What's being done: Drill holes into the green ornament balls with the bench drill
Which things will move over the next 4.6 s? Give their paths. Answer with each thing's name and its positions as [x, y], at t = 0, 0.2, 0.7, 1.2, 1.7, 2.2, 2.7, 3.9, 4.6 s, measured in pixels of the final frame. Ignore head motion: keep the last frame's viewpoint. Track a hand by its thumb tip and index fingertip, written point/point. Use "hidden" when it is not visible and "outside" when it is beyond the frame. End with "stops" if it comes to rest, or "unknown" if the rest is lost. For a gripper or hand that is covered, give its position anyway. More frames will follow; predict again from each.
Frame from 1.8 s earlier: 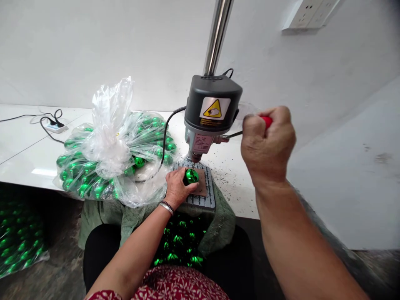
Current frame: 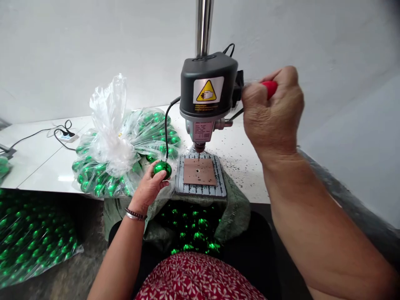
drill feed lever with red knob: [267, 89] [266, 89] [264, 88] [265, 88] [265, 89] [267, 102] [270, 102] [258, 146] [270, 89]
green ornament ball: [162, 170] [177, 173] [189, 169] [193, 165] [198, 164] [198, 166] [199, 167] [198, 167] [194, 183]
left hand: [164, 171]/[160, 161] [182, 176]/[175, 163] [191, 173]/[188, 162] [195, 171]/[190, 159] [200, 171]/[196, 156] [201, 175]/[199, 157] [204, 171]/[200, 159] [204, 173]/[200, 162] [200, 192]/[198, 176]
right hand: [252, 85]/[258, 92] [250, 85]/[257, 89] [248, 81]/[259, 89] [247, 85]/[262, 89] [249, 81]/[259, 88] [248, 96]/[255, 101] [251, 98]/[258, 103] [244, 138]/[248, 142] [253, 91]/[260, 96]

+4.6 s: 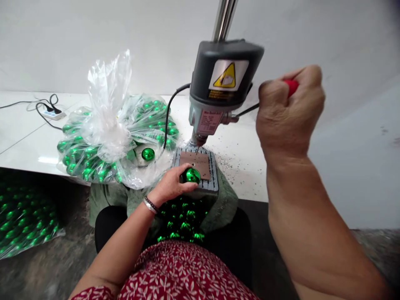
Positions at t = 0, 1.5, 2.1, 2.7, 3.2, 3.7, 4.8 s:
drill feed lever with red knob: [289, 87] [274, 102] [267, 98] [267, 99] [269, 101] [265, 132] [266, 133]
green ornament ball: [148, 154] [178, 162] [190, 158] [193, 161] stops
left hand: [195, 186]/[194, 170] [182, 163]/[179, 155] [196, 162]/[191, 152] [199, 165]/[196, 155] [200, 166]/[197, 155] [200, 166]/[195, 155] [201, 167]/[196, 158]
right hand: [270, 87]/[277, 94] [264, 90]/[272, 96] [264, 89]/[274, 93] [265, 88]/[274, 93] [263, 91]/[274, 96] [260, 123]/[265, 129] [257, 117]/[261, 123]

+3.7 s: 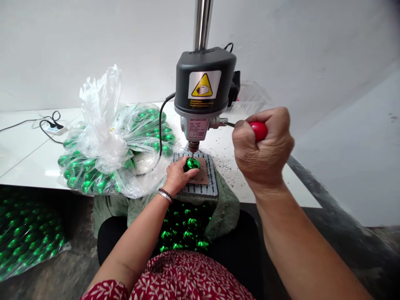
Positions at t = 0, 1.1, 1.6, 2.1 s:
drill feed lever with red knob: [258, 131] [258, 132] [262, 58] [260, 61]
green ornament ball: [192, 165] [192, 166] [182, 182] hidden
left hand: [196, 170]/[192, 159] [197, 170]/[192, 162] [182, 192]/[180, 173] [156, 249]/[164, 227]
right hand: [243, 125]/[249, 130] [240, 120]/[245, 125] [240, 57]/[245, 70] [192, 255]/[194, 241]

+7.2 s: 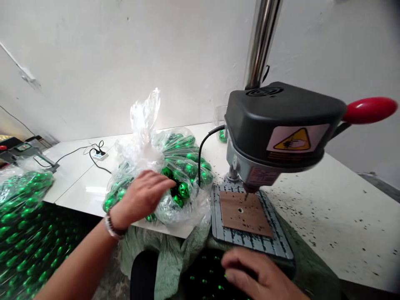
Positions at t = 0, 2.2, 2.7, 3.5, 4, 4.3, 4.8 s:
green ornament ball: hidden [241, 251] [229, 215] [237, 206] [237, 202] [237, 201] [240, 205]
clear plastic bag of green balls: [156, 173] [151, 180] stops
left hand: [160, 181]/[169, 177] [239, 279]/[225, 235] [238, 220]/[230, 210] [247, 213]/[241, 202] [246, 208]/[233, 189] [247, 211]/[231, 189] [250, 216]/[234, 192]

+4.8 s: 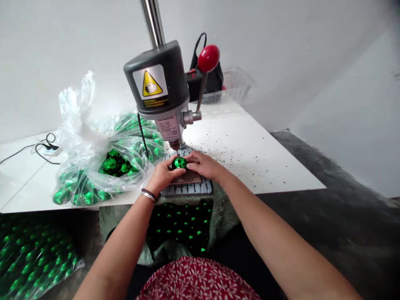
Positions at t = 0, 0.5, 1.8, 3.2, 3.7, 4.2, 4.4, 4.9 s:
drill feed lever with red knob: [208, 58] [208, 58] [219, 110] [216, 83] stops
green ornament ball: hidden hidden hidden hidden hidden [131, 165] [135, 172] [167, 166]
left hand: [185, 170]/[178, 156] [186, 171]/[181, 159] [187, 172]/[181, 158] [183, 173]/[179, 164] [126, 172]/[132, 167] [136, 171]/[132, 158] [140, 181]/[135, 162] [168, 163]/[170, 164]
right hand: [187, 167]/[183, 161] [191, 167]/[188, 158] [199, 102]/[211, 111] [199, 86]/[209, 91] [200, 85]/[210, 83] [198, 82]/[208, 83] [199, 82]/[209, 82] [196, 79]/[207, 81]

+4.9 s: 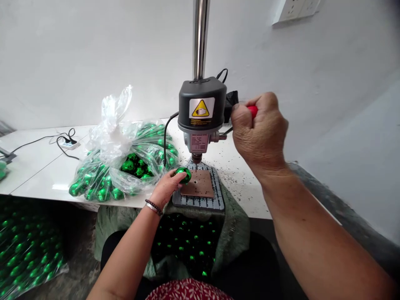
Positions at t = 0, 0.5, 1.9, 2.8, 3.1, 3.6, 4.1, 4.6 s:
drill feed lever with red knob: [251, 112] [248, 112] [251, 141] [252, 116] [253, 110] [255, 112] [253, 112] [251, 113]
green ornament ball: [183, 175] [191, 175] [195, 179] [194, 179] [192, 192] hidden hidden hidden
green ornament ball: hidden hidden hidden hidden hidden hidden [142, 170] [177, 180]
left hand: [185, 173]/[186, 174] [196, 174]/[192, 172] [200, 186]/[196, 174] [200, 187]/[196, 175] [195, 204]/[193, 185] [143, 172]/[146, 168] [147, 173]/[141, 164] [179, 178]/[175, 170]
right hand: [233, 108]/[241, 110] [235, 106]/[241, 109] [239, 133]/[242, 138] [238, 115]/[243, 121] [239, 107]/[244, 112] [239, 108]/[243, 112] [238, 108]/[243, 113] [235, 108]/[243, 112]

